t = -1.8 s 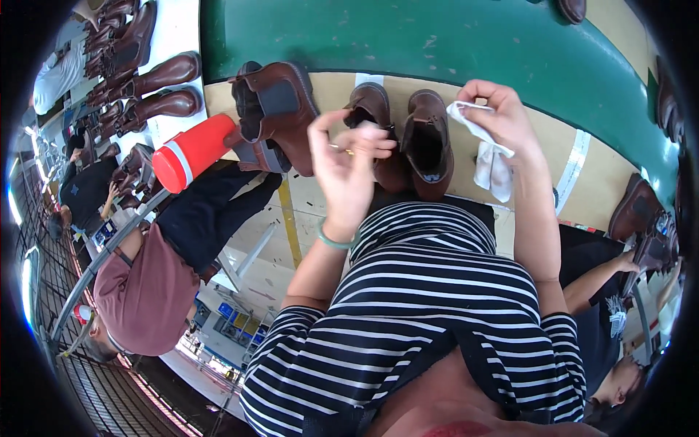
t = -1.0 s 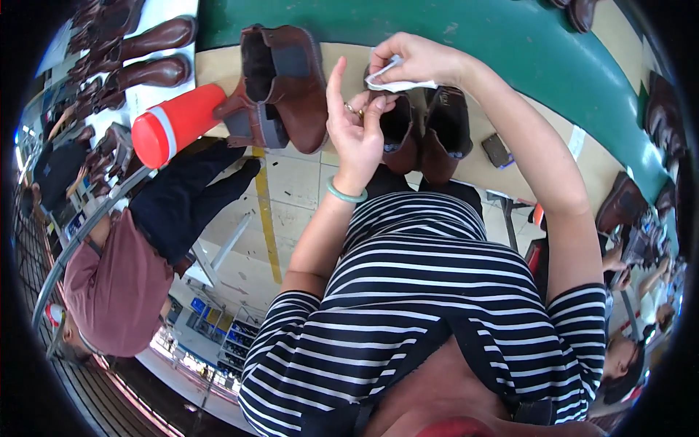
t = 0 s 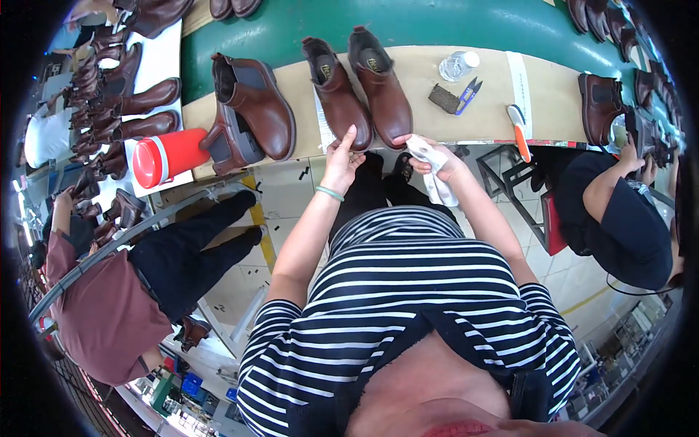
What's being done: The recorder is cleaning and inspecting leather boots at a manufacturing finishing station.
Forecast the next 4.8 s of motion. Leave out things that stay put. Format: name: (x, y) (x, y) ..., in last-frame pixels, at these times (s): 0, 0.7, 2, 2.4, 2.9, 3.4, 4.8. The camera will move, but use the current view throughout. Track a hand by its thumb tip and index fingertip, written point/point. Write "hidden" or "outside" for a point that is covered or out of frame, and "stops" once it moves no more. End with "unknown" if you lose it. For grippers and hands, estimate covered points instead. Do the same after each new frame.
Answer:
white cleaning cloth: (433, 167) (424, 175) (487, 118) (543, 87) (512, 59) (528, 65) (409, 56)
brown leather ankle boot: (339, 96) (312, 109) outside outside outside outside outside
brown leather ankle boot: (381, 90) (393, 95) outside outside (533, 8) (539, 19) (533, 23)
brown leather ankle boot: hidden hidden outside outside outside outside (348, 106)
brown leather ankle boot: hidden hidden outside outside outside outside (366, 75)
left hand: (353, 129)/(351, 133) (331, 146)/(302, 146) (325, 50)/(370, 31) outside outside outside (369, 47)/(358, 31)
right hand: (418, 138)/(398, 140) (411, 164)/(400, 154) (500, 83)/(470, 71) (546, 56)/(527, 41) (521, 38)/(506, 26) (528, 41)/(510, 32) (386, 26)/(381, 30)

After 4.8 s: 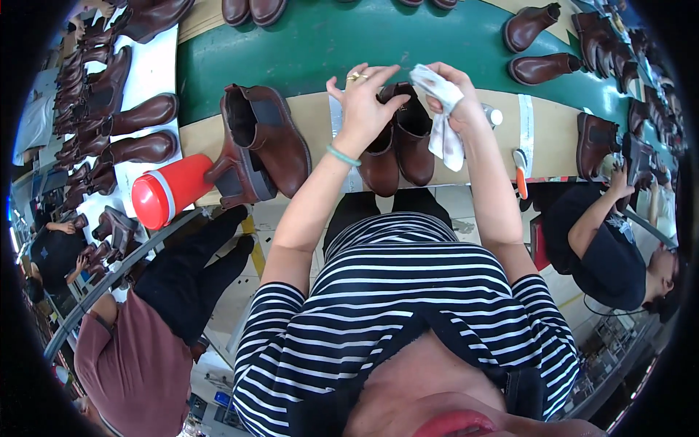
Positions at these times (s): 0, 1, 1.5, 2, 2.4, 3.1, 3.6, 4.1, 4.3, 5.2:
white cleaning cloth: (441, 111) (400, 111) (461, 100) (485, 76) (455, 97) (456, 112) (459, 105) (444, 115) (412, 129) (462, 187)
brown leather ankle boot: (378, 158) (377, 153) (376, 118) (376, 118) (376, 118) (376, 118) (376, 118) (371, 136) stops
brown leather ankle boot: (413, 142) (413, 142) (403, 144) (413, 137) (425, 132) (421, 134) (416, 131) stops
left hand: (404, 97)/(394, 78) (373, 104)/(370, 99) (389, 99)/(381, 79) (399, 101)/(400, 89) (408, 115)/(372, 93) (408, 128)/(358, 108) (402, 109)/(370, 85) (358, 122)/(324, 103) (357, 137)/(320, 116) (397, 186)/(351, 163)
right hand: (422, 76)/(416, 77) (374, 93)/(383, 86) (442, 72)/(443, 71) (457, 40)/(458, 51) (411, 96)/(411, 100) (424, 90)/(418, 96) (432, 72)/(430, 73) (403, 92)/(400, 95) (369, 120)/(368, 119) (452, 172)/(434, 167)

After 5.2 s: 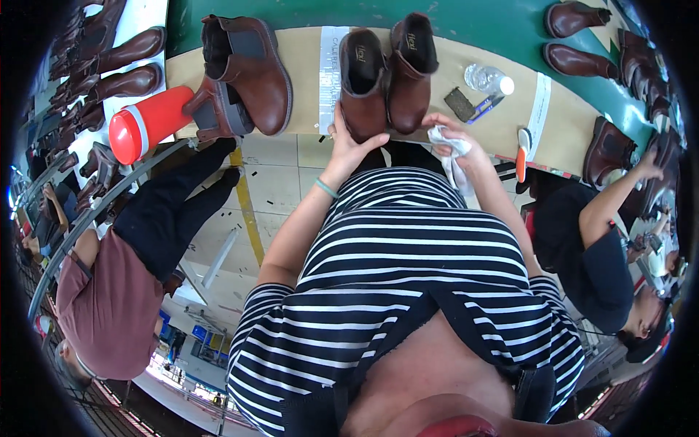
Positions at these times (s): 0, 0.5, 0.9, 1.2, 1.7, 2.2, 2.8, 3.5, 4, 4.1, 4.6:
white cleaning cloth: (453, 151) (452, 148) (450, 163) (445, 165) (454, 166) (459, 161) (459, 158) (553, 89) (535, 97) (544, 102) (554, 152)
brown leather ankle boot: (363, 85) (342, 64) (321, 80) (321, 89) (325, 91) (327, 91) (327, 82) outside (526, 12) stops
brown leather ankle boot: (411, 74) (408, 51) (413, 69) (415, 75) (419, 75) (430, 79) (430, 69) (559, 15) (555, 35) stops
left hand: (382, 137)/(337, 106) (367, 115)/(340, 88) (343, 135)/(296, 124) (346, 139)/(300, 129) (351, 147)/(304, 129) (342, 140)/(294, 112) (338, 124)/(301, 96) (510, 3)/outside outside outside outside
right hand: (445, 133)/(426, 124) (438, 125)/(407, 91) (433, 151)/(416, 131) (435, 152)/(421, 132) (439, 152)/(425, 134) (444, 148)/(432, 135) (451, 143)/(430, 124) (564, 59)/(545, 41) (540, 70)/(530, 68) (544, 75)/(537, 73) (545, 139)/(542, 133)

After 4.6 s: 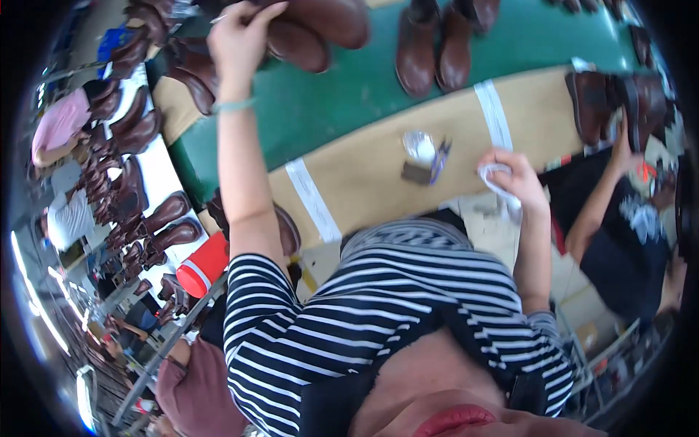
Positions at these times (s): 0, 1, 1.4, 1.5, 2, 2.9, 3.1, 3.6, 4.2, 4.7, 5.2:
white cleaning cloth: (499, 184) (500, 196) (457, 162) (457, 166) (357, 144) (301, 155) (307, 144) (338, 136) (328, 156) (297, 139) (292, 152)
brown leather ankle boot: (297, 42) (272, 275) (272, 275) (272, 275) (272, 275) (291, 216) (294, 213) (293, 193) (293, 193) (305, 193) (298, 186)
brown leather ankle boot: (333, 19) (331, 192) (331, 192) (331, 192) (326, 199) (321, 200) (321, 200) (334, 197) (321, 186) (314, 190) (314, 190)
small clear plastic bottle: (419, 146) (478, 127) (423, 142) (418, 147) (412, 151) stops
left hand: (295, 9)/(274, 20) (267, 223)/(262, 217) (289, 179)/(273, 166) (296, 165)/(275, 150) (300, 156)/(287, 148) (278, 161)/(275, 156) (280, 163)/(275, 157) (299, 143)/(287, 132) (295, 169)/(274, 155) (268, 166)/(247, 162) (272, 184)/(244, 177)
right hand: (485, 177)/(480, 172) (540, 166)/(517, 144) (440, 133)/(431, 126) (434, 139)/(428, 127) (329, 125)/(330, 123) (269, 162)/(277, 146) (280, 149)/(287, 133) (314, 122)/(311, 128) (302, 157)/(305, 156) (276, 142)/(277, 144) (275, 170)/(281, 165)

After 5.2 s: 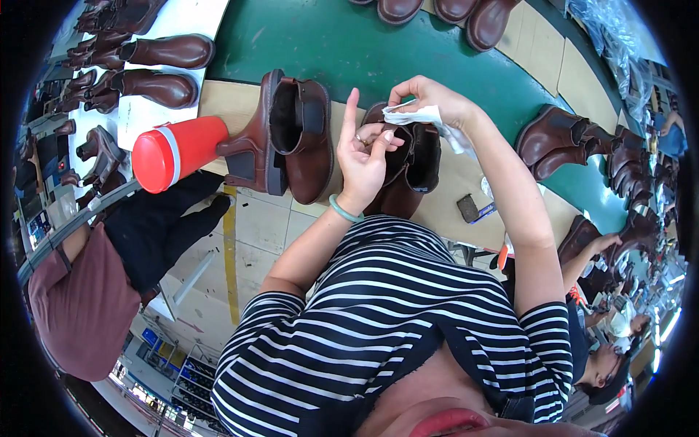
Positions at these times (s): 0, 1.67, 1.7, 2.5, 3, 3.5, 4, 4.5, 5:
white cleaning cloth: (428, 120) (456, 227) (458, 227) (469, 232) (466, 250) (432, 244) (444, 247) (455, 257) (521, 235)
brown leather ankle boot: (384, 147) (381, 134) (382, 132) (367, 138) (366, 156) (353, 157) (353, 153) (376, 155) (479, 125)
brown leather ankle boot: (415, 169) (427, 153) (430, 152) (464, 153) (445, 176) (435, 169) (436, 170) (451, 173) (517, 144)
left hand: (390, 133)/(354, 95) (381, 176)/(366, 169) (382, 174)/(367, 168) (336, 194)/(358, 187) (354, 214)/(330, 187) (358, 214)/(319, 198) (358, 205)/(328, 185) (380, 202)/(361, 174) (445, 153)/(453, 150)
right hand: (393, 119)/(398, 117) (451, 203)/(426, 180) (454, 202)/(427, 179) (480, 202)/(471, 192) (459, 226)/(446, 219) (429, 236)/(427, 222) (433, 238)/(426, 221) (443, 240)/(435, 217) (534, 204)/(515, 181)

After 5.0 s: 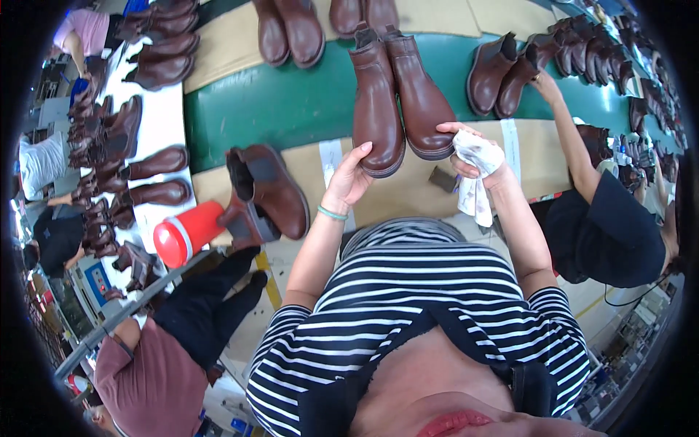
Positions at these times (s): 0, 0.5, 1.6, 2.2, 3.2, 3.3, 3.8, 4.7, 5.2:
white cleaning cloth: (476, 172) (476, 108) (537, 188) (474, 200) (479, 162) (476, 165) (492, 183) (359, 102) (350, 104)
brown leather ankle boot: (376, 104) (423, 45) (437, 54) stops
brown leather ankle boot: (419, 96) (457, 57) (474, 57) stops
brown leather ankle boot: (272, 31) (272, 31) (340, 21) (340, 161) (343, 175) (343, 175) (343, 175) (348, 171) (340, 173)
brown leather ankle boot: (304, 31) (304, 31) (378, 20) (380, 177) stops
left hand: (367, 143)/(379, 138) (410, 72)/(406, 74) (360, 10)/(351, 2) (369, 191)/(366, 180) (356, 184)/(353, 164) (350, 187)/(351, 168) (326, 169)/(324, 161) (339, 115)/(333, 104) (337, 120)/(331, 118)
right hand: (468, 135)/(439, 128) (464, 82)/(451, 91) (543, 154)/(524, 161) (475, 170)/(474, 167) (477, 148)/(478, 133) (475, 142)/(476, 129) (488, 160)/(492, 148) (344, 101)/(345, 98) (341, 104)/(340, 101)

